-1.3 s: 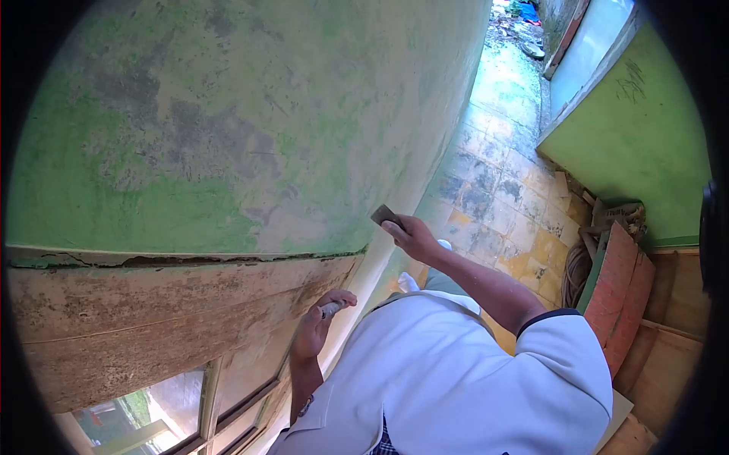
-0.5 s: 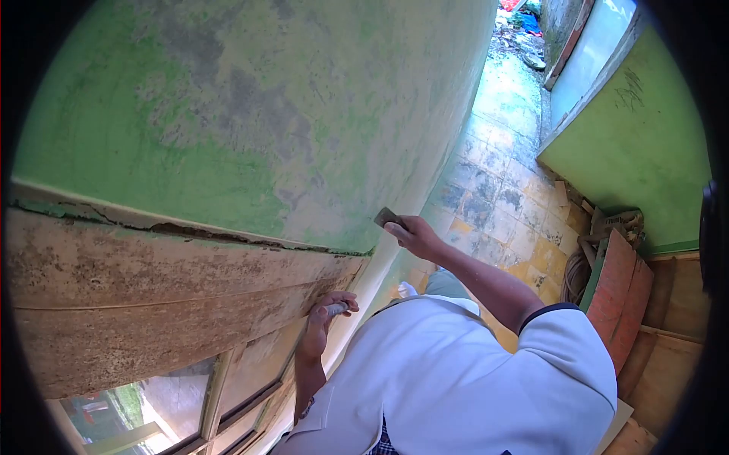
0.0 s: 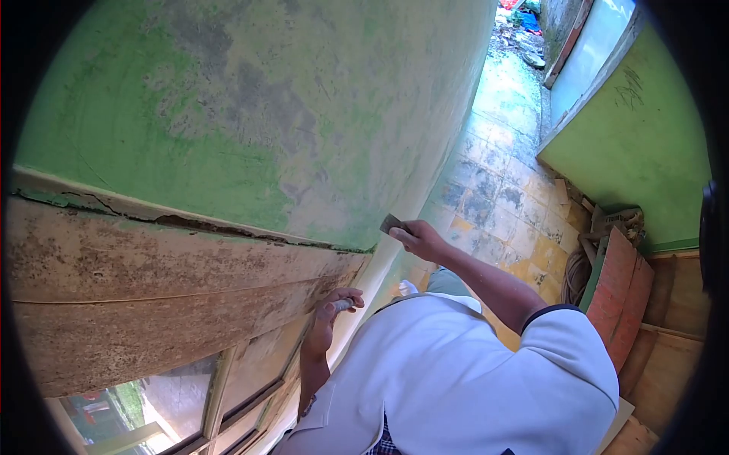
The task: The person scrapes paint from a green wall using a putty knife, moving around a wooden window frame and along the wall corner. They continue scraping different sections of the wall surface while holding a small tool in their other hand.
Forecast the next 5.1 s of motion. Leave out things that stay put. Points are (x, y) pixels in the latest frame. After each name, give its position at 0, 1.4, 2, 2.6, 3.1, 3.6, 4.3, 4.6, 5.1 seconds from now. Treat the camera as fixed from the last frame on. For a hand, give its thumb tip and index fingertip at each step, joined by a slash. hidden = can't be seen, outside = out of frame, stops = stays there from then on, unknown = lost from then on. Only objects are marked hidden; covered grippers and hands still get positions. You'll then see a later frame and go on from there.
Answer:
putty knife with dark handle: (404, 233) (416, 232) (446, 267) (499, 251) (553, 223) (545, 142) outside outside outside
small rolled piece of sandpaper: (343, 304) (351, 313) (381, 294) (468, 227) (484, 174) (484, 103) (471, 84) (486, 52) (507, 3)
left hand: (328, 304)/(357, 299) (337, 312)/(368, 307) (372, 287)/(387, 302) (470, 210)/(477, 223) (477, 156)/(489, 173) (479, 87)/(487, 102) (469, 76)/(476, 88) (468, 54)/(472, 67) outside/(508, 12)
right hand: (393, 230)/(405, 244) (401, 226)/(414, 243) (439, 267)/(440, 273) (502, 263)/(498, 251) (558, 227)/(550, 224) (547, 145)/(544, 144) outside outside outside

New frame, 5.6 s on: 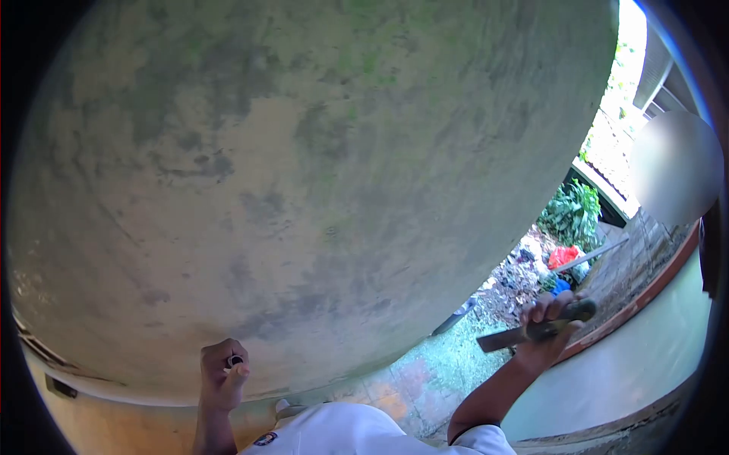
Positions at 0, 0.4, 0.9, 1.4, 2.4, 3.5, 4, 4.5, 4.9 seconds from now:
putty knife with dark handle: (533, 330) (560, 214) (576, 165) (548, 138) (571, 169) (586, 175) (557, 134) (523, 118) (547, 127)
small rolled piece of sandpaper: (235, 362) (205, 349) (206, 346) (207, 344) (211, 348) stops
left hand: (246, 370)/(241, 370) (217, 343)/(214, 362) (213, 340)/(211, 363) (214, 342)/(215, 363) (222, 344)/(223, 360) stops
right hand: (580, 323)/(579, 289) (666, 277)/(647, 241) (680, 227)/(668, 212) (666, 193)/(647, 166) (677, 224)/(639, 231) (686, 252)/(651, 246) (684, 219)/(642, 207) (678, 219)/(637, 196) (677, 191)/(646, 187)

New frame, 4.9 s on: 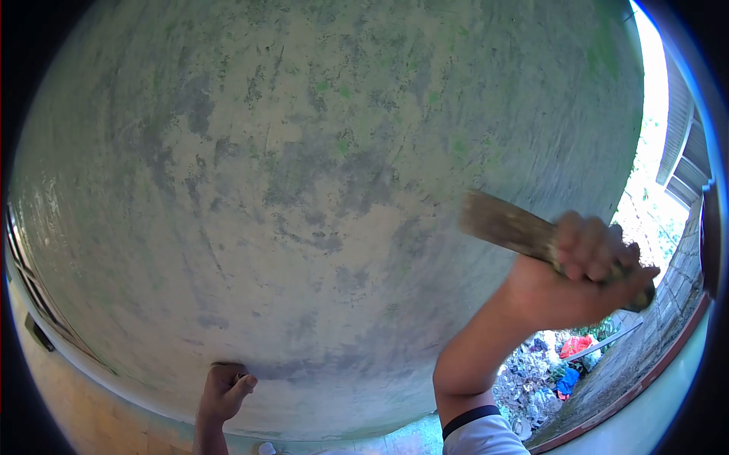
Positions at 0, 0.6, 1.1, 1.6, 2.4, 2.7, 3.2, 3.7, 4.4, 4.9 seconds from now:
putty knife with dark handle: (558, 246) (563, 237) (598, 271) (562, 242) (558, 256) (568, 265) (522, 286) outside outside outside
small rolled piece of sandpaper: (238, 378) (237, 379) (238, 380) (238, 377) (240, 375) (239, 376) (240, 376) (249, 403) outside outside
left hand: (255, 378)/(247, 391) (255, 379)/(245, 391) (255, 378)/(246, 391) (254, 377)/(247, 390) (256, 377)/(241, 390) (256, 377)/(241, 390) (256, 376)/(236, 390) (262, 404)/(252, 415) outside outside
right hand: (654, 282)/(621, 286) (656, 276)/(624, 278) (664, 298)/(634, 317) (652, 276)/(619, 280) (647, 291)/(618, 282) (639, 291)/(619, 275) (615, 314)/(597, 287) outside outside outside

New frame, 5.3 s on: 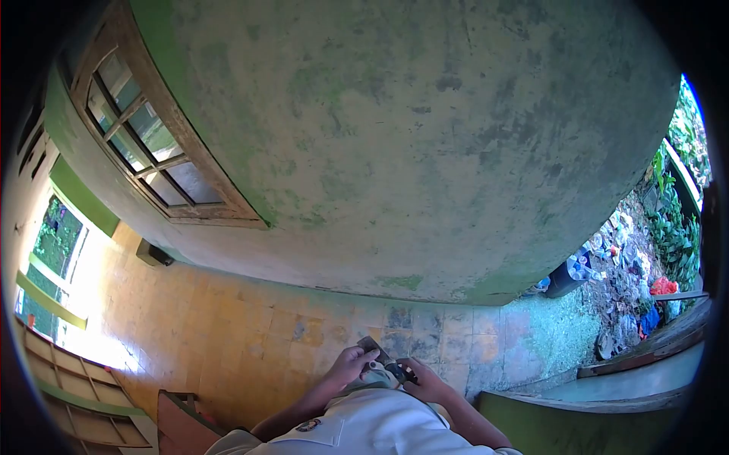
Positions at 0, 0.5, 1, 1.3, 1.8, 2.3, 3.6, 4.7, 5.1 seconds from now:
putty knife with dark handle: (385, 361) (317, 342) (335, 315) (392, 275) (432, 169) (429, 148) (424, 136) (424, 154) (428, 161)
small rolled piece of sandpaper: (362, 370) (296, 350) (286, 310) (295, 253) (284, 191) (309, 175) hidden (334, 200) hidden
left hand: (378, 350)/(376, 362) (305, 333)/(309, 342) (289, 289)/(300, 310) (289, 232)/(300, 258) (270, 177)/(288, 197) (299, 162)/(311, 188) unknown
right hand: (406, 383)/(400, 361) (325, 353)/(327, 344) (330, 315)/(331, 321) (391, 265)/(390, 268) (432, 151)/(431, 164) (431, 132)/(430, 147) (429, 120)/(425, 135) (437, 127)/(429, 144) (440, 134)/(434, 151)

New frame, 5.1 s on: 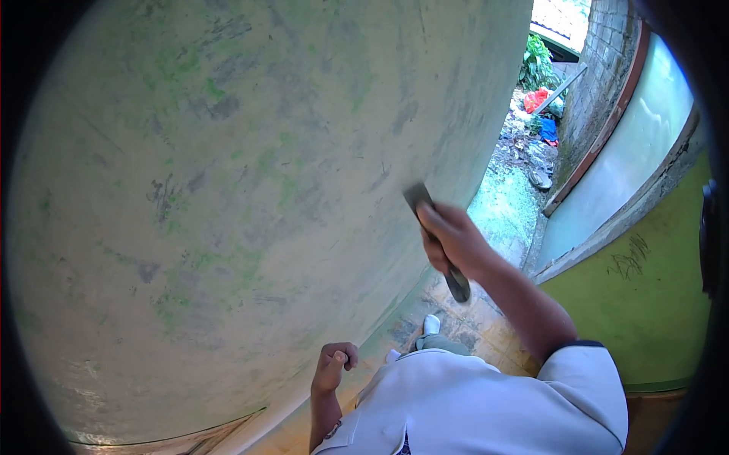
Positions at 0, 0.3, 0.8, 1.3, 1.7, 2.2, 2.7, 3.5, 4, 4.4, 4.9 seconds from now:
putty knife with dark handle: (437, 241) (447, 246) (450, 247) (433, 214) (436, 213) (429, 171) (439, 207) (434, 209) (451, 206) (454, 206) (478, 215)
left hand: (339, 354)/(353, 366) (341, 352)/(353, 365) (345, 352)/(355, 366) (356, 351)/(363, 365) (359, 349)/(367, 362) (378, 347)/(378, 360) (349, 355)/(360, 368) (365, 347)/(370, 361) (370, 351)/(374, 364) (374, 354)/(376, 367) (383, 354)/(383, 368)
right hand: (420, 195)/(426, 221) (430, 205)/(435, 233) (431, 206)/(439, 231) (419, 193)/(428, 219) (421, 186)/(428, 211) (414, 133)/(421, 172) (426, 166)/(433, 196) (423, 175)/(428, 204) (439, 169)/(444, 200) (438, 165)/(444, 196) (465, 172)/(469, 203)

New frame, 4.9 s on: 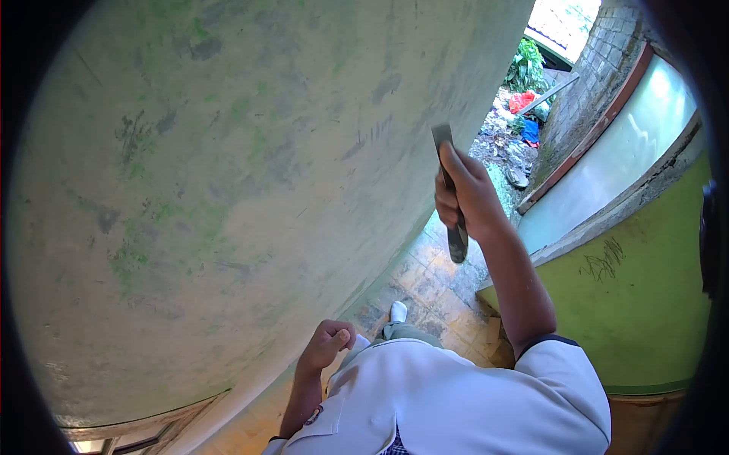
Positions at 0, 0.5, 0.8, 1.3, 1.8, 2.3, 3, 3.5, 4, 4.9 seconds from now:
putty knife with dark handle: (451, 193) (455, 205) (404, 294) (382, 292) (385, 287) (398, 300) (359, 257) (369, 261) (369, 275) (380, 284)
small rolled piece of sandpaper: (346, 339) (348, 340) (368, 341) (399, 312) (409, 282) (437, 258) (449, 237) (451, 235) (453, 234) (458, 230)
left hand: (347, 333)/(347, 349) (346, 326)/(355, 350) (375, 322)/(379, 326) (394, 292)/(398, 295) (391, 276)/(398, 273) (398, 293)/(403, 290) (351, 241)/(369, 259) (357, 245)/(378, 261) (357, 252)/(377, 267) (364, 259)/(381, 273)
right hand: (441, 149)/(442, 181) (450, 165)/(446, 195) (398, 266)/(397, 282) (394, 290)/(390, 281) (418, 291)/(414, 284) (441, 249)/(440, 252) (453, 224)/(454, 231) (455, 222)/(456, 229) (458, 219)/(459, 228) (464, 217)/(464, 225)

